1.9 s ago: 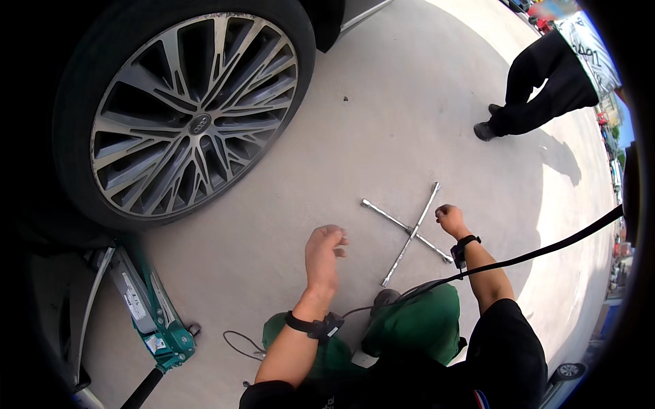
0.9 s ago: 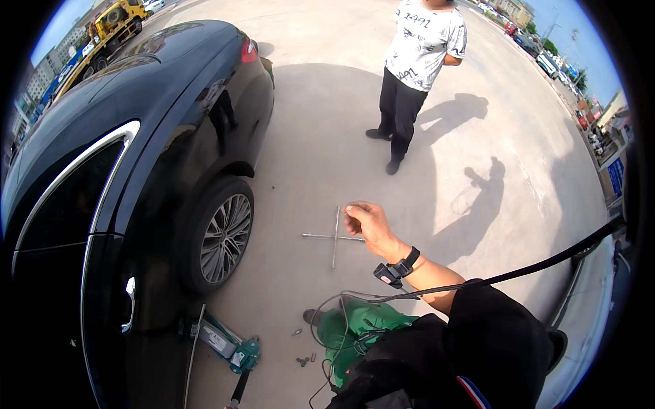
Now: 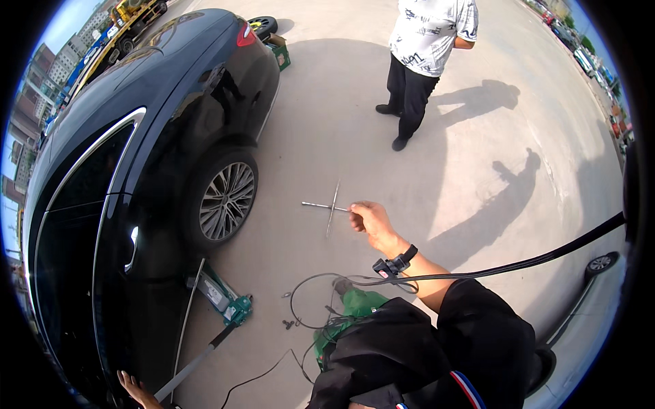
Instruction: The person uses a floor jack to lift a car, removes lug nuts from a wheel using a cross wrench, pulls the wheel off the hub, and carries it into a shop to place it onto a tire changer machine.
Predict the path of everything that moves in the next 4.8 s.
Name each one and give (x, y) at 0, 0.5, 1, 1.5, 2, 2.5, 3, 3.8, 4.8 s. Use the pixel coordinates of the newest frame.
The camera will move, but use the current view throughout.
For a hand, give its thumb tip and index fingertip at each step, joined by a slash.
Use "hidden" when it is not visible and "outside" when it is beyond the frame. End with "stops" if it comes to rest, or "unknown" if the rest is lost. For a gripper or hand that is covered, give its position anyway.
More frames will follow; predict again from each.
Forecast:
long grey handle of green floor jack: (188, 370) (200, 350) (223, 329) (171, 352) (188, 391) (213, 404) (179, 373) (175, 384) outside
left hand: (121, 371)/(118, 369) (126, 360)/(124, 361) (135, 330)/(136, 330) (108, 342)/(118, 350) (150, 399)/(163, 404) outside (125, 369)/(139, 376) (131, 383)/(143, 386) outside
right hand: (355, 205)/(350, 209) (381, 214)/(377, 218) (364, 232)/(361, 237) (338, 318)/(335, 319) (319, 350)/(316, 350) (306, 349)/(303, 349) (363, 340)/(360, 341) (297, 329)/(296, 330) (269, 393)/(272, 392)

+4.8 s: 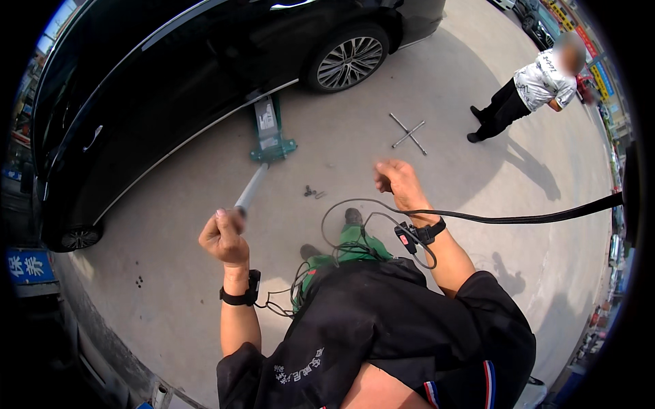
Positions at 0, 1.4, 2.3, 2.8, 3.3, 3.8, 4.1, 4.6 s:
long grey handle of green floor jack: (250, 190) (235, 112) (247, 137) (245, 132) (257, 188) (235, 116) (265, 203) (233, 127)
left hand: (214, 208)/(234, 223) (193, 42)/(201, 57) (189, 83)/(198, 106) (189, 76)/(199, 96) (203, 188)/(218, 209) (184, 53)/(190, 68) (226, 216)/(237, 236) (185, 68)/(196, 83)
right hand: (380, 163)/(375, 169) (442, 190)/(434, 192) (429, 189)/(421, 190) (450, 205)/(443, 205) (397, 186)/(389, 191) (425, 198)/(418, 199) (407, 194)/(400, 199) (411, 185)/(403, 188)

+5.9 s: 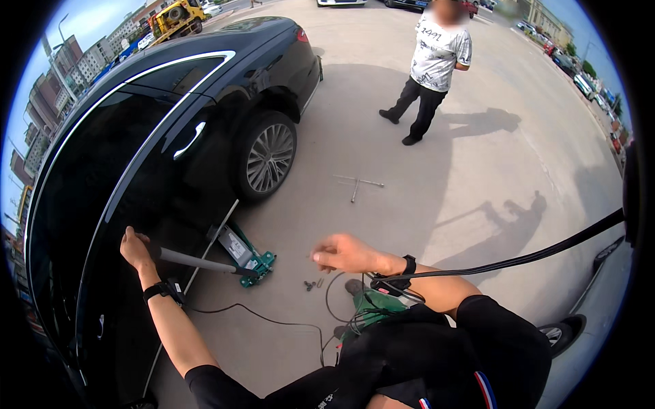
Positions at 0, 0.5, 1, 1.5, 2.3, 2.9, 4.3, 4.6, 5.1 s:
long grey handle of green floor jack: (192, 262) (233, 308) (247, 310) (255, 295) (265, 274) (274, 339) (250, 330) (252, 332) (255, 335)
left hand: (125, 229)/(138, 236) (179, 309)/(196, 318) (188, 326)/(200, 328) (154, 222)/(164, 225) (213, 159)/(222, 163) (227, 209)/(239, 210) (211, 322)/(215, 308) (144, 269)/(150, 258) (168, 280)/(174, 276)
right hand: (313, 260)/(311, 263) (312, 261)/(311, 263) (212, 363)/(205, 356) (129, 256)/(129, 252) (125, 279)/(126, 271) (242, 386)/(241, 381) (240, 382)/(234, 373) (149, 287)/(149, 281) (165, 305)/(165, 292)

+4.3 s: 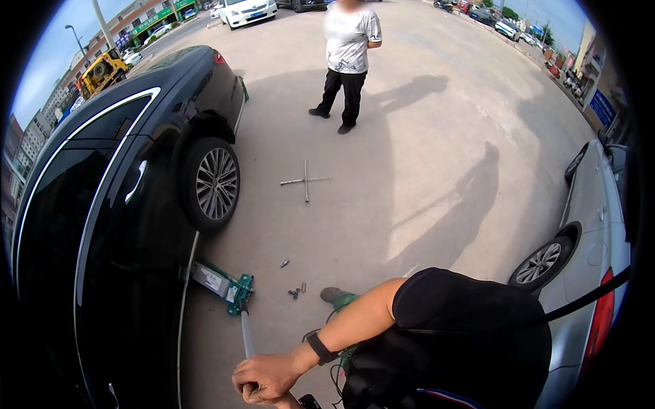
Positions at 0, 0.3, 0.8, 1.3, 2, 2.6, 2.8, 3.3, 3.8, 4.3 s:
long grey handle of green floor jack: (248, 338) (250, 340) (254, 342) (259, 345) (243, 349) (227, 353) (237, 354) (260, 356) (280, 356) hidden
left hand: (207, 343)/(208, 328) (131, 309)/(133, 297) (154, 310)/(158, 305) (291, 373)/(296, 373) (146, 301)/(154, 298) (258, 362)/(259, 361) (173, 322)/(187, 328) (137, 298)/(143, 295) (322, 372)/(328, 378) (142, 309)/(147, 304)
right hand: (256, 396)/(247, 388) (136, 320)/(135, 314) (154, 331)/(152, 320) (288, 398)/(282, 389) (139, 317)/(141, 318) (250, 386)/(246, 380) (166, 342)/(168, 342) (130, 308)/(132, 309) (313, 394)/(311, 389) (138, 319)/(140, 323)

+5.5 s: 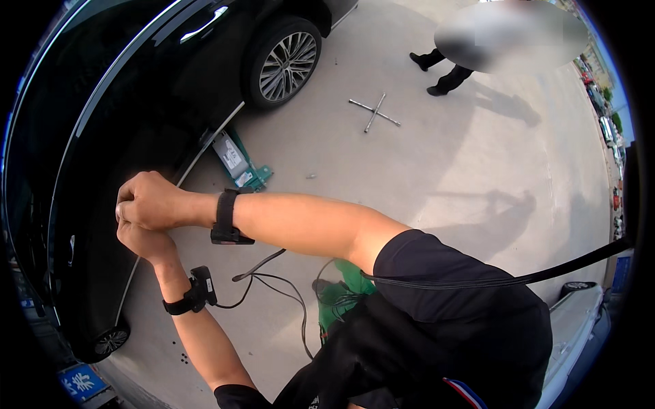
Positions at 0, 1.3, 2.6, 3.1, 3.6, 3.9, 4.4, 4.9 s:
long grey handle of green floor jack: hidden (231, 200) (259, 257) (246, 230) (234, 200) (246, 239) (231, 267) (234, 271)
left hand: (131, 205)/(139, 194) (151, 227)/(168, 226) (287, 336)/(289, 332) (128, 185)/(134, 177) (198, 258)/(204, 249) (273, 322)/(278, 318) (245, 332)/(261, 335) (250, 287)/(243, 291)
right hand: (126, 213)/(125, 219) (144, 239)/(143, 245) (281, 348)/(277, 346) (120, 189)/(120, 192) (196, 285)/(191, 281) (267, 343)/(260, 337) (439, 128)/(423, 113) (595, 74)/(590, 63)

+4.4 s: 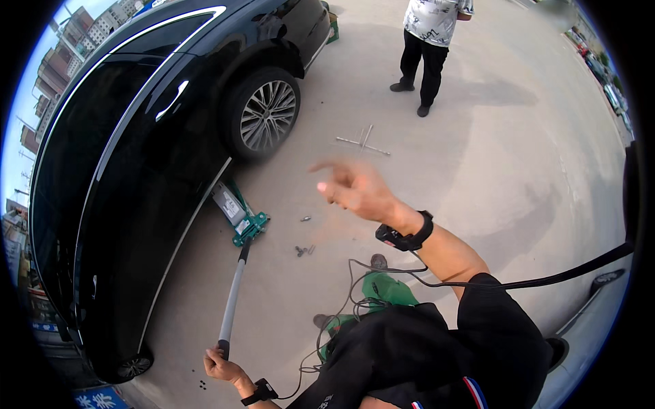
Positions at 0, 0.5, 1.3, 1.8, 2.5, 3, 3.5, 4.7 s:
chrome cross wrench: (363, 145) (363, 145) (363, 145) (363, 145) (374, 151) (332, 124) (298, 121) (287, 126)
left hand: (206, 349)/(220, 355) (209, 317)/(204, 318) (296, 132)/(296, 134) (332, 135)/(334, 136) (323, 126)/(326, 127) (313, 130)/(315, 132) (304, 124)/(309, 120) (294, 125)/(298, 121)
right hand: (324, 189)/(314, 174) (556, 30)/(542, 15) (426, 136)/(427, 139) (389, 146)/(391, 147) (389, 157)/(392, 158) (344, 131)/(353, 135) (312, 125)/(319, 129) (309, 131)/(314, 136)

